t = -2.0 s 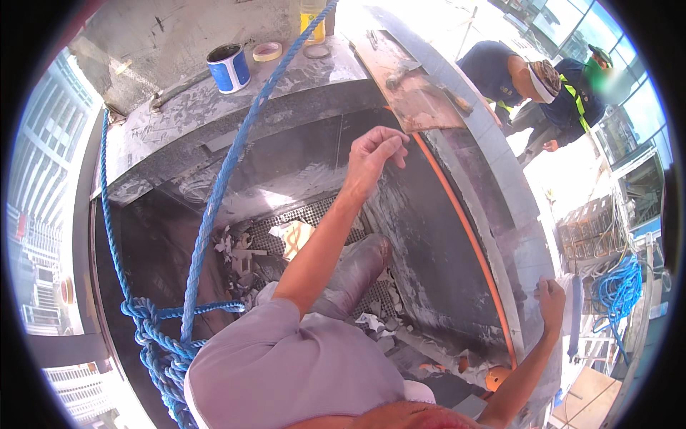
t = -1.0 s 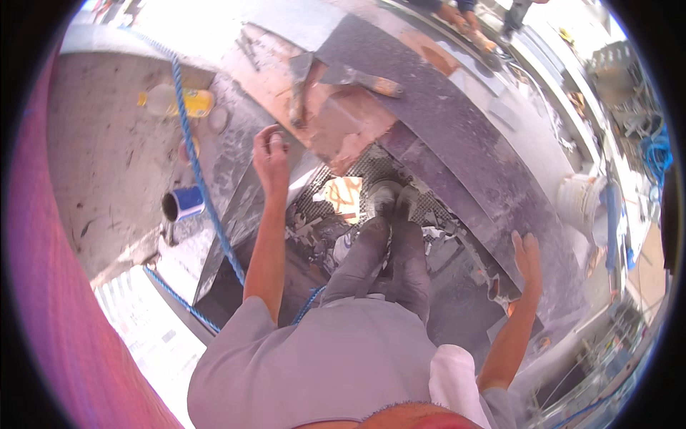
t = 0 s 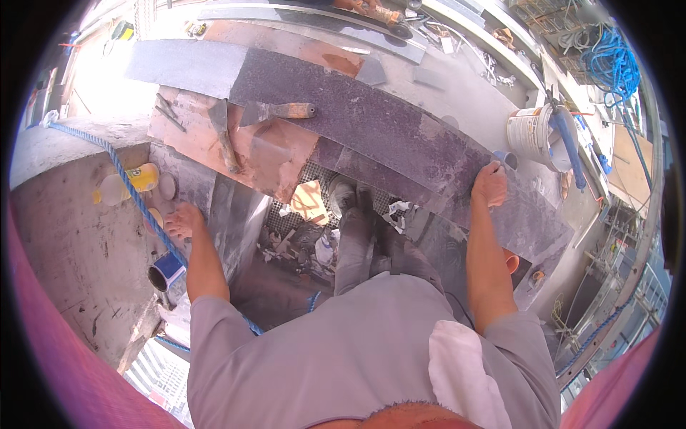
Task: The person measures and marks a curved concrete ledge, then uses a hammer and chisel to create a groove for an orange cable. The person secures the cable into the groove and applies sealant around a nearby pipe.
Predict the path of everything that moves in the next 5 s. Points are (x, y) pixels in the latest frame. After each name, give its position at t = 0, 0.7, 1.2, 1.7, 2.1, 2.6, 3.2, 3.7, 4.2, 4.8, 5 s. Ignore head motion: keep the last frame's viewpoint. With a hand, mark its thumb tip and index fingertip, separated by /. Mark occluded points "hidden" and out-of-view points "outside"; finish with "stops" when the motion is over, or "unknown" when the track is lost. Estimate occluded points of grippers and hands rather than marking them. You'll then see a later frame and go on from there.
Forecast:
left hand: (176, 209)/(170, 218) (179, 209)/(172, 219) (179, 208)/(172, 216) (178, 207)/(172, 215) (179, 207)/(172, 215) (179, 207)/(173, 215) (180, 205)/(174, 213) (182, 203)/(180, 210) (187, 176)/(167, 200) (183, 183)/(173, 188) (178, 125)/(169, 129)

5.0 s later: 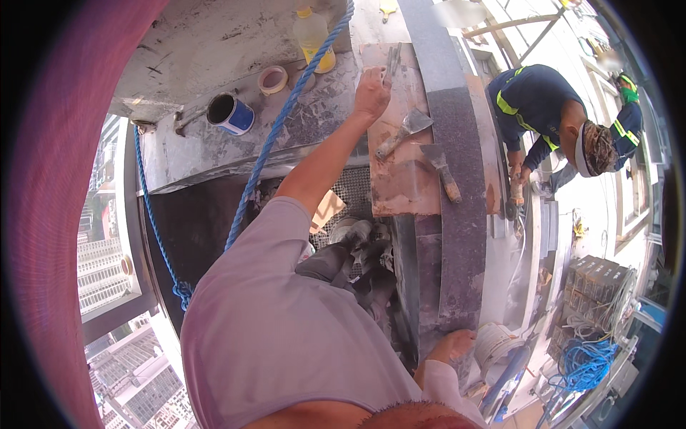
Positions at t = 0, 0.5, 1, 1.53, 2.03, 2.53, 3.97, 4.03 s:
thin gray metal chisel: (396, 60) (391, 53) (380, 84) (435, 184) (393, 320) (337, 315) (347, 324) (350, 329)
thin dark metal chisel: (388, 61) (384, 53) (374, 95) (424, 181) (395, 305) (341, 309) (360, 319) (361, 321)
left hand: (387, 78)/(378, 69) (387, 64)/(379, 52) (372, 93)/(378, 89) (419, 196)/(428, 189) (389, 309)/(392, 308) (335, 309)/(334, 306) (360, 319)/(359, 318) (362, 322)/(360, 321)
right hand: (476, 336)/(466, 339) (475, 336)/(463, 337) (472, 340)/(461, 340) (475, 335)/(465, 332) (360, 294)/(358, 294) (343, 316)/(339, 306) (337, 325)/(340, 315) (339, 330)/(342, 320)

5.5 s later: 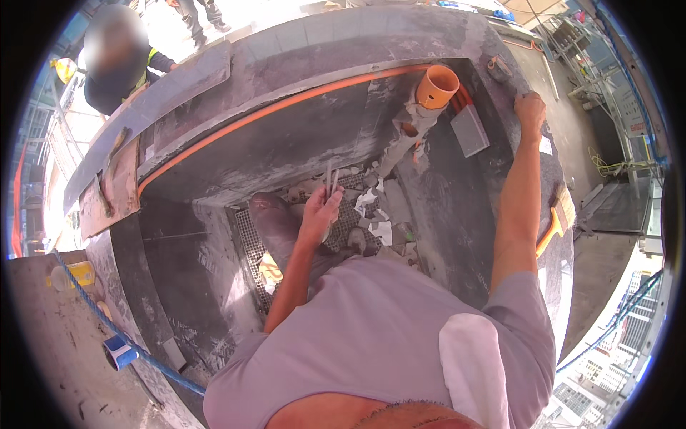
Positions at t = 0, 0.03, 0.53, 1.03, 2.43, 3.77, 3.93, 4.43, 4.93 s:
claw hammer: (145, 388) (145, 388) (145, 388) (145, 388) (145, 388) (145, 388) (145, 388) (145, 388) (149, 403)
thin gray metal chisel: (334, 187) (332, 185) (285, 192) (273, 213) (277, 206) (205, 210) (185, 214) (267, 210) (292, 195)
thin dark metal chisel: (328, 182) (325, 181) (279, 188) (268, 209) (271, 202) (211, 212) (98, 287) (138, 379) (161, 392)
left hand: (339, 193)/(341, 190) (338, 193)/(339, 189) (282, 197)/(291, 190) (267, 217)/(278, 209) (273, 212)/(283, 203) (208, 242)/(195, 221) (121, 266)/(105, 252) (144, 382)/(143, 381) (159, 409)/(150, 412)
right hand: (519, 93)/(527, 98) (522, 95)/(529, 100) (378, 81)/(378, 81) (380, 75)/(379, 76) (378, 70)/(382, 68) (211, 209)/(208, 212) (180, 198)/(176, 200) (256, 206)/(258, 209) (282, 193)/(286, 196)

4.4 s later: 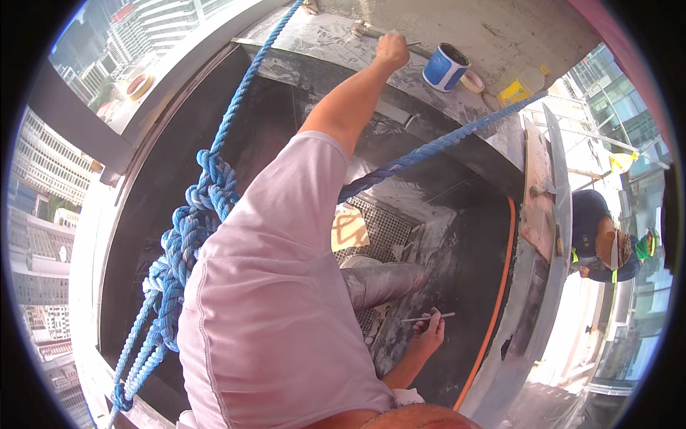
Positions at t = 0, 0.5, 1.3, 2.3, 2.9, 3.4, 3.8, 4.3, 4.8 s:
claw hammer: (375, 34) (373, 22) (528, 143) (386, 402) (361, 395) (370, 397) (395, 406) (398, 405) (356, 379)
thin gray metal chisel: (429, 317) (416, 329) (490, 367) (404, 422) (436, 416) (437, 417) (438, 421) (433, 423) (451, 418)
thin dark metal chisel: (407, 45) (369, 44) (369, 44) hidden hidden hidden hidden hidden hidden
left hand: (401, 49)/(400, 47) (360, 25)/(367, 12) (518, 93)/(545, 109) (409, 423)/(408, 424) (443, 423)/(436, 425) (447, 423)/(440, 426) (446, 423)/(444, 427) (446, 426)/outside (456, 420)/(452, 423)
right hand: (439, 314)/(434, 310) (423, 324)/(417, 323) (483, 360)/(468, 357) (378, 398)/(381, 405) (355, 384)/(349, 383) (368, 388)/(358, 385) (402, 402)/(397, 395) (405, 403)/(401, 399) (362, 375)/(358, 369)

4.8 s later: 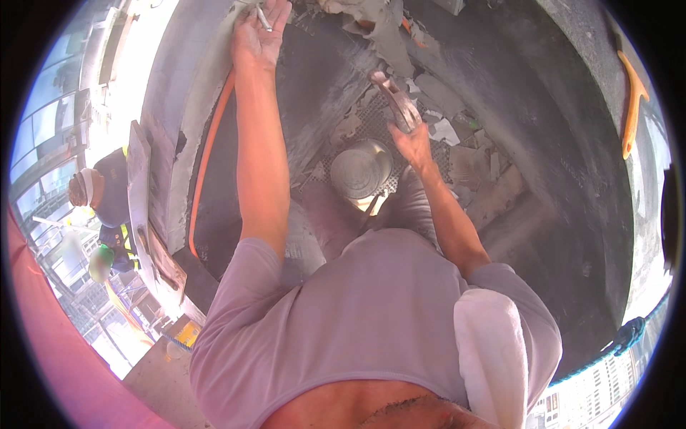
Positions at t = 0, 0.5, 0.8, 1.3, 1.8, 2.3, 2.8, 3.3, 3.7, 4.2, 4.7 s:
claw hammer: (402, 110) (403, 102) (396, 80) (358, 38) (367, 31) (411, 52) (380, 36) (403, 65) (357, 22) (363, 23) (371, 34)
thin gray metal chisel: (263, 17) (259, 9) (252, 22) outside outside outside outside outside outside outside outside
left hand: (252, 15)/(262, 6) (264, 4)/(269, 3) (261, 12)/(259, 8) (254, 2)/(251, 0) (253, 3)/outside (252, 1)/outside outside outside outside outside outside
right hand: (390, 124)/(394, 129) (388, 114)/(393, 124) (391, 94)/(396, 99) (369, 67)/(359, 47) (373, 54)/(358, 38) (399, 64)/(384, 50) (369, 59)/(366, 40) (402, 81)/(386, 60) (360, 35)/(360, 37) (357, 35)/(357, 29) (372, 48)/(368, 49)

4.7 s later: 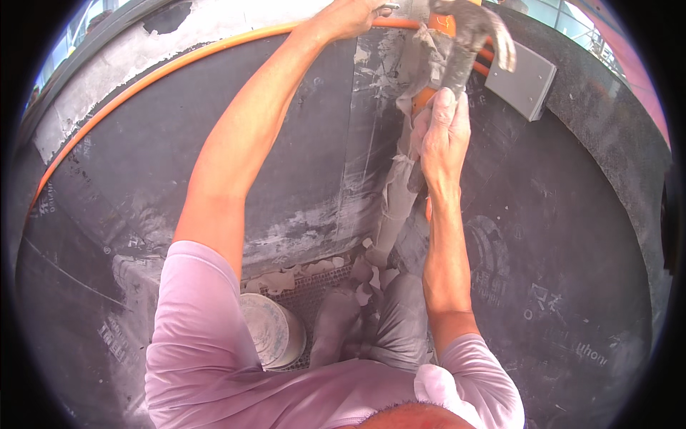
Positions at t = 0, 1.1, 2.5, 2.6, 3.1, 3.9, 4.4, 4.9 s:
claw hammer: (456, 73) (468, 88) (457, 207) (446, 209) (429, 227) (413, 236) (403, 244) (393, 247)
left hand: (381, 10)/(391, 5) (306, 27)/(302, 20) unknown
right hand: (445, 90)/(430, 105) (456, 100)/(427, 117) (449, 219)/(434, 230) (442, 217)/(427, 230) (416, 239)/(412, 254) (403, 248)/(399, 261) (397, 255)/(395, 269) (386, 262)/(382, 272)

